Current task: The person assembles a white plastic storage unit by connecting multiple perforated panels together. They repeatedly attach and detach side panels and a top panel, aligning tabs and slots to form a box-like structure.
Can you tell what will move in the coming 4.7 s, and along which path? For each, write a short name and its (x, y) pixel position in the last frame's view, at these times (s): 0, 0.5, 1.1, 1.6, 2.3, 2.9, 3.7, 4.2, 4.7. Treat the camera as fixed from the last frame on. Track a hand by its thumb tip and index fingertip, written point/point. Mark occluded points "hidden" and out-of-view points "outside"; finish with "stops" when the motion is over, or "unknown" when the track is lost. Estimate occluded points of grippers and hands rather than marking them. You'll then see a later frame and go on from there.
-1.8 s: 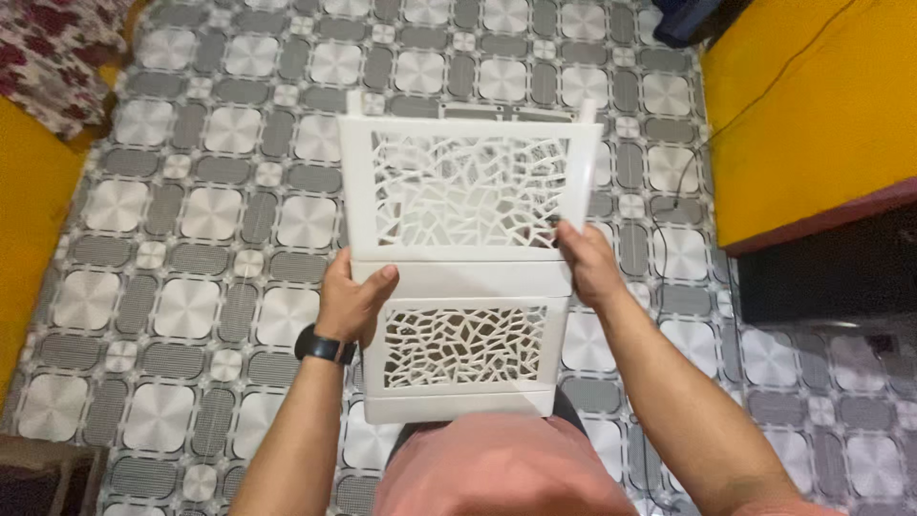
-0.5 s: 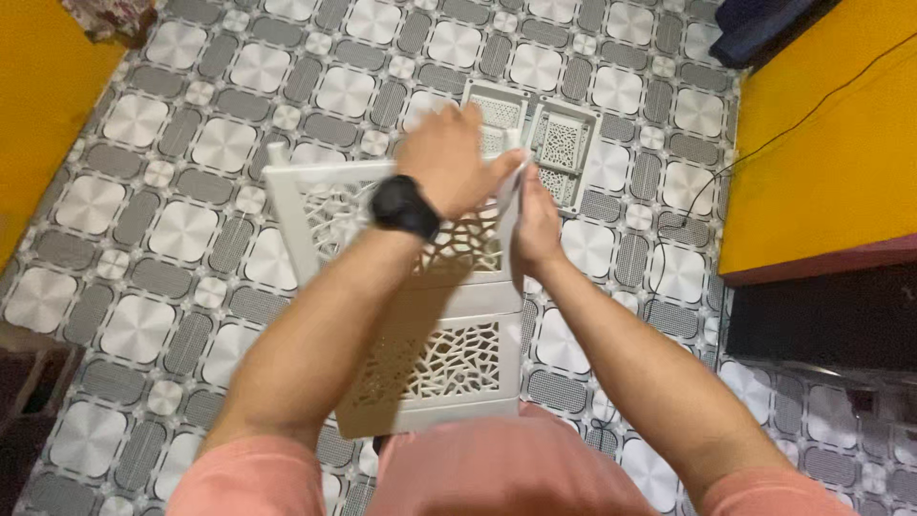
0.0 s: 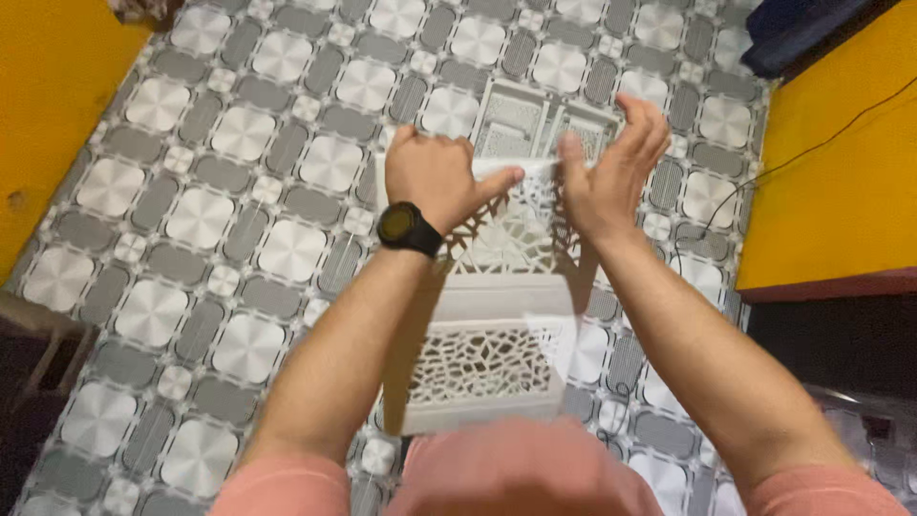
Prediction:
left hand: (518, 178)/(454, 170) (452, 130)/(386, 88) (435, 132)/(412, 143) (469, 205)/(426, 198) (470, 220)/(427, 208) (528, 196)/(485, 143) (542, 212)/(488, 172) (540, 211)/(501, 167) (524, 197)/(487, 121)
right hand: (572, 134)/(612, 106) (527, 163)/(532, 183) (502, 169)/(532, 173) (480, 134)/(499, 134) (416, 109)/(419, 105) (530, 132)/(527, 158) (572, 143)/(585, 121) (555, 84)/(548, 105) (528, 150)/(521, 152)

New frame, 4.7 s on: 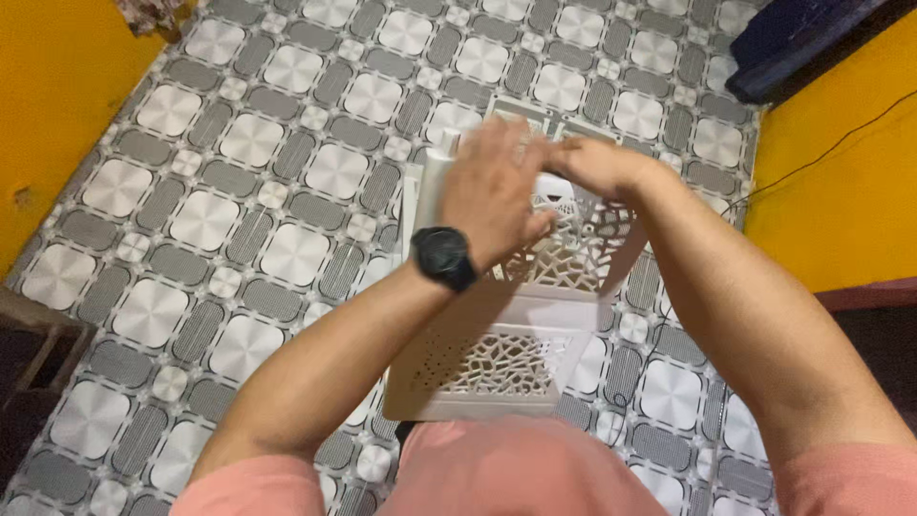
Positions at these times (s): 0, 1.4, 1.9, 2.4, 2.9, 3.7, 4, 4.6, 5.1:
white plastic storage unit with lattice panels: (504, 298) (517, 294) (511, 300) (527, 304) stops
left hand: (556, 204)/(525, 132) (483, 292)/(456, 262) (473, 279)/(457, 266) (476, 277)/(459, 259) (465, 278)/(450, 272) (471, 277)/(460, 269) (479, 278)/(468, 268) (494, 234)/(467, 205) (518, 230)/(477, 221)
right hand: (550, 162)/(541, 164) (435, 101)/(425, 124) (547, 72)/(536, 97) (591, 128)/(593, 144) (690, 112)/(671, 138) (632, 186)/(667, 215) (547, 170)/(547, 135) (467, 185)/(476, 157) (573, 0)/(529, 22)

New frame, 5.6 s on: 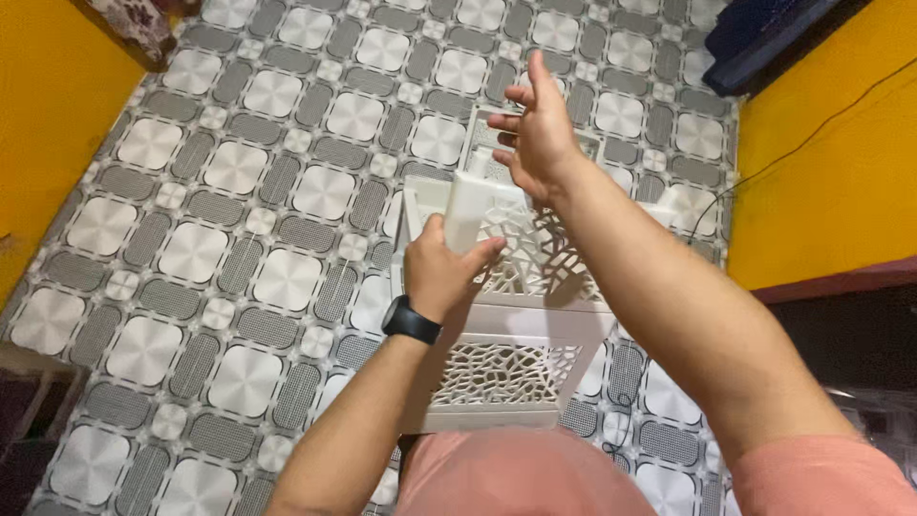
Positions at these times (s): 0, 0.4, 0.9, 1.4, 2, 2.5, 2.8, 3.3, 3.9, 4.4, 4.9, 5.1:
white plastic storage unit with lattice panels: (509, 310) (509, 317) (508, 321) (505, 323) (501, 316) (508, 314) (506, 317) (511, 329) (491, 319) (484, 316) stops
left hand: (500, 247)/(456, 239) (516, 206)/(471, 197) (519, 216)/(475, 199) (505, 223)/(461, 208) (515, 246)/(500, 176) (535, 248)/(510, 192) (537, 252)/(514, 198) (539, 261)/(506, 211) (551, 251)/(515, 205) stops
right hand: (539, 75)/(503, 108) (521, 57)/(485, 100) (439, 69)/(419, 63) (427, 144)/(406, 135) (519, 191)/(505, 188) (587, 48)/(537, 73) (610, 37)/(557, 66) (646, 72)/(603, 94) (543, 64)/(527, 88) (599, 93)/(585, 87) (581, 125)/(560, 118) (568, 154)/(574, 154)

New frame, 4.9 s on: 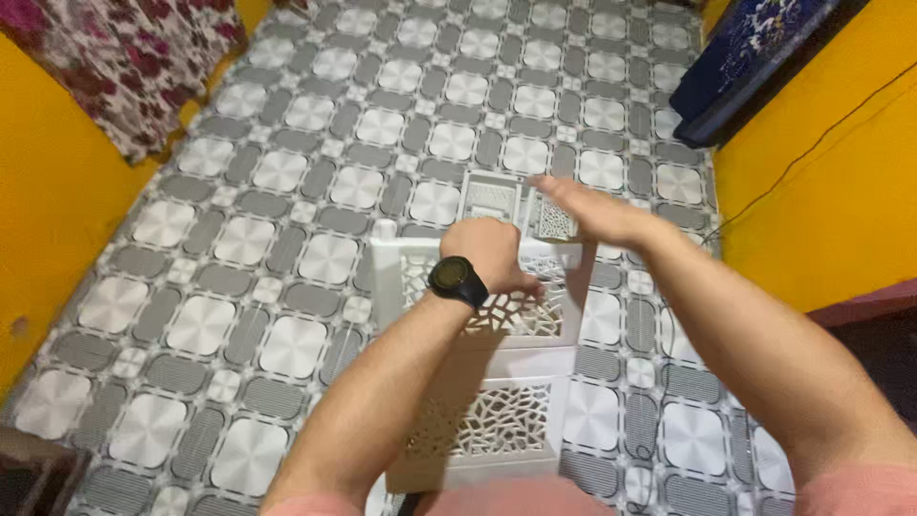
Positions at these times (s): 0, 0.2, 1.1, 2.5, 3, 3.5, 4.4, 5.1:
white plastic storage unit with lattice panels: (480, 358) (477, 355) (481, 360) (492, 357) (491, 360) (486, 363) (483, 376) (484, 380)
left hand: (532, 292)/(498, 257) (532, 291)/(498, 257) (536, 289)/(502, 253) (512, 273)/(458, 237) (517, 286)/(469, 246) (516, 288)/(474, 250) (531, 320)/(506, 272) (500, 316)/(463, 244)
right hand: (550, 180)/(535, 175) (543, 205)/(552, 205) (557, 225)/(563, 212) (552, 236)/(563, 251) (543, 238)/(552, 245) (510, 239)/(520, 251) (517, 219)/(530, 217) (520, 241)/(520, 243)

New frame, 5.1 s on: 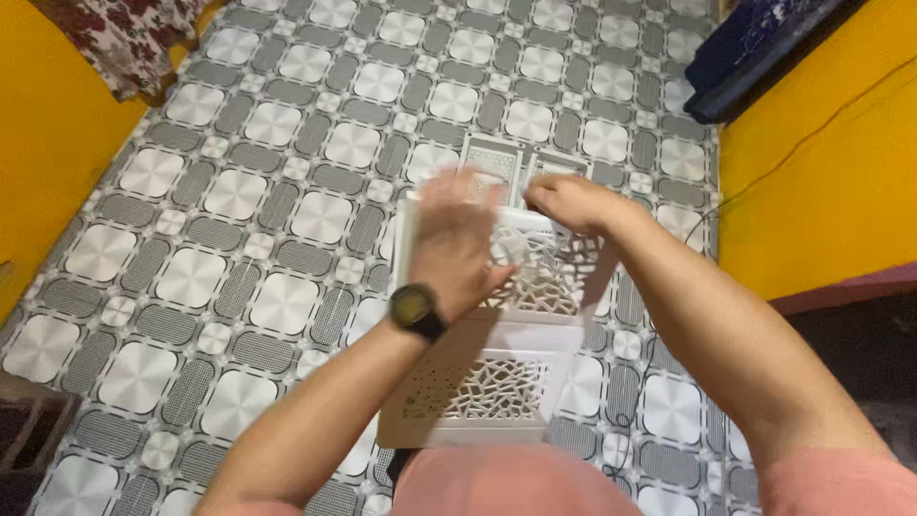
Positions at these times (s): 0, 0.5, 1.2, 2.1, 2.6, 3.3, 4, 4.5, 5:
white plastic storage unit with lattice panels: (490, 330) (494, 318) (484, 327) (459, 321) (440, 308) (474, 297) (501, 273) (478, 304) (461, 304)
left hand: (511, 265)/(480, 189) (456, 306)/(418, 280) (449, 318)/(414, 284) (457, 264)/(395, 211) (520, 204)/(471, 179) (488, 156)/(443, 162) (439, 306)/(384, 261) (455, 324)/(426, 320) (486, 309)/(434, 291)
right hand: (531, 195)/(529, 198) (499, 105)/(511, 118) (390, 174)/(388, 155) (547, 218)/(529, 222) (512, 406)/(512, 372) (570, 369)/(576, 367) (595, 362)/(576, 362) (586, 239)/(636, 196) (602, 213)/(601, 206)

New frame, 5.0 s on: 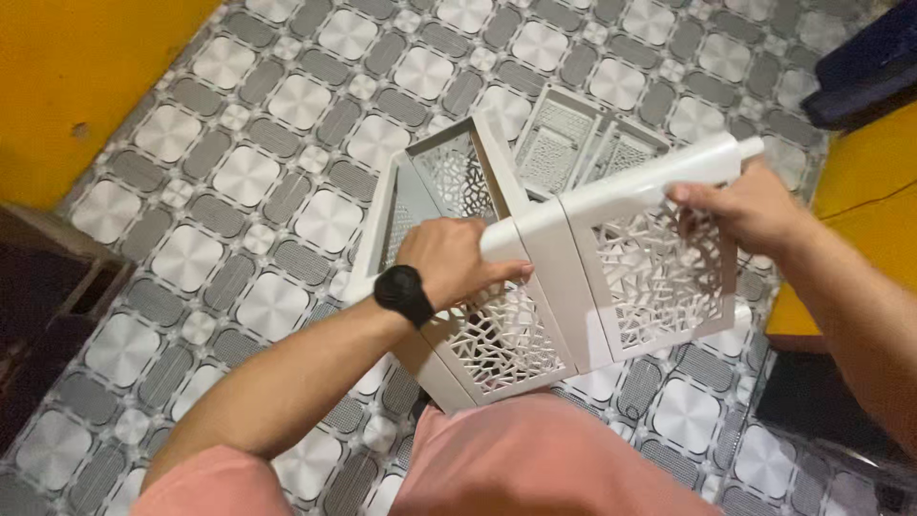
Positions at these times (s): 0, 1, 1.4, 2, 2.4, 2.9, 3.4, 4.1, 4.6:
white plastic storage unit with lattice panels: (502, 265) (485, 262) (489, 261) (492, 268) (493, 273) (487, 253) (488, 199) (560, 110) (518, 123)
left hand: (529, 275)/(477, 247) (549, 306)/(499, 273) (556, 316)/(513, 280) (552, 321)/(518, 283) (540, 326)/(502, 289) (564, 347)/(535, 308) (455, 192)/(402, 121) (422, 145)/(424, 144) (434, 165)/(437, 172)
right hand: (678, 197)/(677, 190) (706, 223)/(716, 217) (788, 179)/(727, 215) (734, 238)/(709, 263) (771, 213)/(680, 249) (518, 192)/(541, 217) (523, 192)/(537, 170) (649, 111)/(634, 99) (616, 220)/(601, 199)

